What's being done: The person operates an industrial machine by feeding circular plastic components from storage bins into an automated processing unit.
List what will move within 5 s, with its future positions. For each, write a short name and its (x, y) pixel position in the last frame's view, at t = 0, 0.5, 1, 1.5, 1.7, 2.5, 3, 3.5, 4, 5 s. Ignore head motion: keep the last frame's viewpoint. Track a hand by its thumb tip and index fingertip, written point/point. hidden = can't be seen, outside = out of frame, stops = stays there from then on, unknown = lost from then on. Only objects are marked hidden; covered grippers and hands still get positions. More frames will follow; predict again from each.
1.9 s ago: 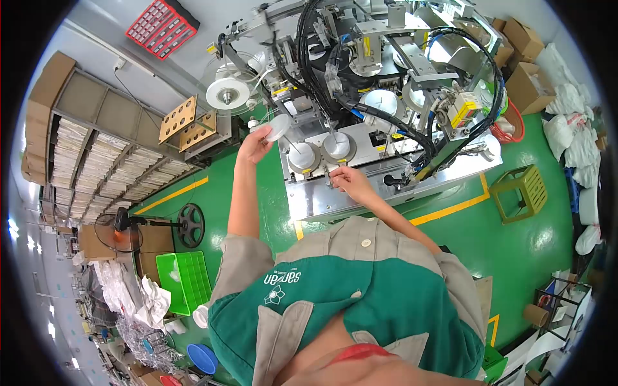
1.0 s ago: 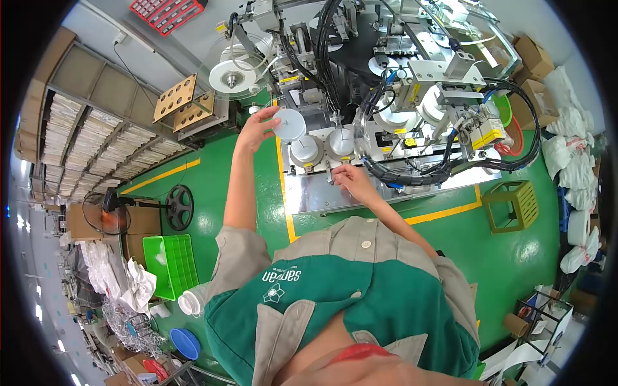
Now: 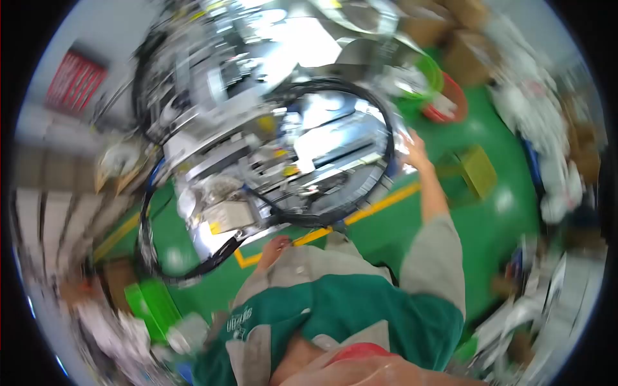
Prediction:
thin white plastic disc: hidden (396, 144) (396, 143) (384, 96) (294, 102) (273, 115) hidden hidden hidden hidden
left hand: (287, 247)/(288, 238) (315, 247)/(315, 243) (375, 196)/(371, 191) (387, 177)/(382, 176) (401, 184)/(395, 182) (381, 197)/(376, 197) (394, 192)/(389, 194) (413, 158)/(406, 163) (410, 149)/(403, 153) (414, 145)/(391, 149)
right hand: (400, 162)/(400, 133) (401, 156)/(398, 131) (398, 160)/(397, 130) (390, 97)/(382, 92) (303, 96)/(294, 93) (281, 112)/(268, 103) outside outside outside outside

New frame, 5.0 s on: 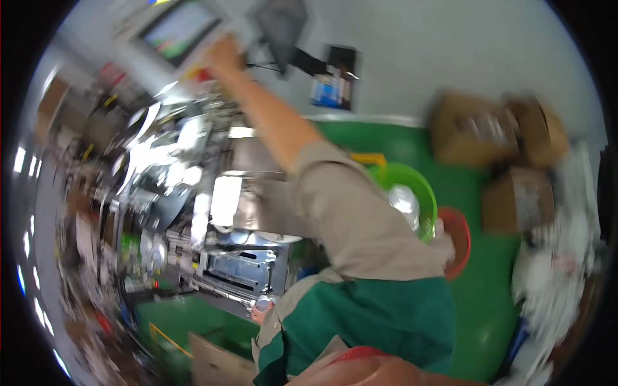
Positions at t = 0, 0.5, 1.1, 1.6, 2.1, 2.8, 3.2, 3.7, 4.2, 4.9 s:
stack of white plastic discs: (263, 306) (262, 305) (261, 305) (263, 304) (262, 305) (218, 330) (223, 318) (211, 313) (212, 311) (205, 302)
left hand: (268, 317)/(249, 306) (279, 320)/(264, 303) (276, 308)/(252, 306) (277, 311)/(257, 303) (273, 311)/(255, 304) (208, 341)/(210, 320) (221, 327)/(221, 318) (195, 329)/(196, 305) (202, 319)/(198, 307) (199, 313)/(199, 306)
right hand: (210, 55)/(215, 51) (198, 60)/(220, 42) (205, 62)/(212, 48) (212, 56)/(211, 50) (213, 56)/(214, 50) (191, 72)/(201, 69) (191, 71)/(206, 58) (195, 66)/(205, 65) (136, 198)/(133, 180) (208, 295)/(207, 284)

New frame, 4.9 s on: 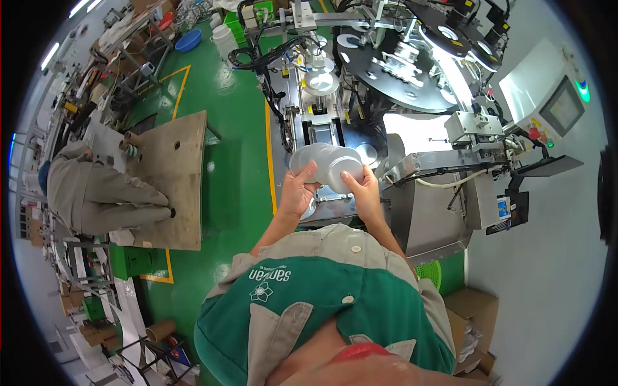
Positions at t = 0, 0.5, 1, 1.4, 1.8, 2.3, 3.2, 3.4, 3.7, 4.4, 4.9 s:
stack of white plastic discs: (326, 166) (324, 180) (287, 178) (276, 195) (275, 199) (293, 191) (173, 158) (170, 135) (177, 92) (260, 59) (259, 63)
left hand: (311, 163)/(316, 159) (309, 164)/(322, 161) (269, 164)/(285, 161) (264, 181)/(273, 180) (262, 184)/(271, 186) (286, 175)/(294, 177) (165, 162)/(166, 156) (165, 140)/(162, 130) (173, 94)/(174, 90) (255, 59)/(259, 60) (255, 62)/(262, 63)
right hand: (344, 174)/(347, 163) (326, 191)/(328, 173) (538, 165)/(538, 157) (544, 136)/(545, 137) (545, 135)/(545, 140) (549, 141)/(556, 141) (177, 158)/(182, 155) (171, 136)/(174, 131) (178, 93)/(181, 89) (260, 62)/(267, 65) (254, 62)/(260, 67)

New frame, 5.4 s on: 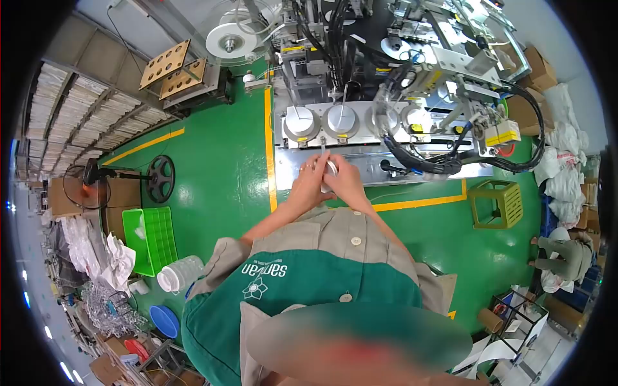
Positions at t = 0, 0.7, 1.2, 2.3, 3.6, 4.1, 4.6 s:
stack of white plastic discs: (329, 173) (347, 79) (350, 88) hidden (351, 116) stops
stack of white plastic discs: hidden hidden hidden (487, 164) (333, 186) (310, 181) (317, 180)
thin white plastic disc: hidden hidden hidden hidden (361, 193) (350, 166) (350, 166)
left hand: (332, 195)/(329, 154) (338, 97)/(366, 75) (334, 102)/(370, 84) (368, 211)/(377, 202) (334, 193)/(336, 178) (311, 186)/(310, 175) (311, 178)/(312, 171)
right hand: (323, 174)/(330, 161) (348, 172)/(350, 165) (348, 172)/(350, 166) (485, 163)/(491, 169) (365, 191)/(369, 190) (335, 180)/(343, 173) (334, 187)/(338, 183)

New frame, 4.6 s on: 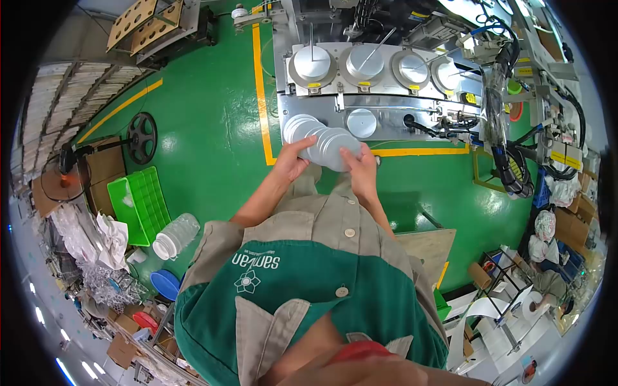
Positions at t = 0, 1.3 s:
right hand: (343, 150)/(347, 143) (344, 146)/(356, 131)

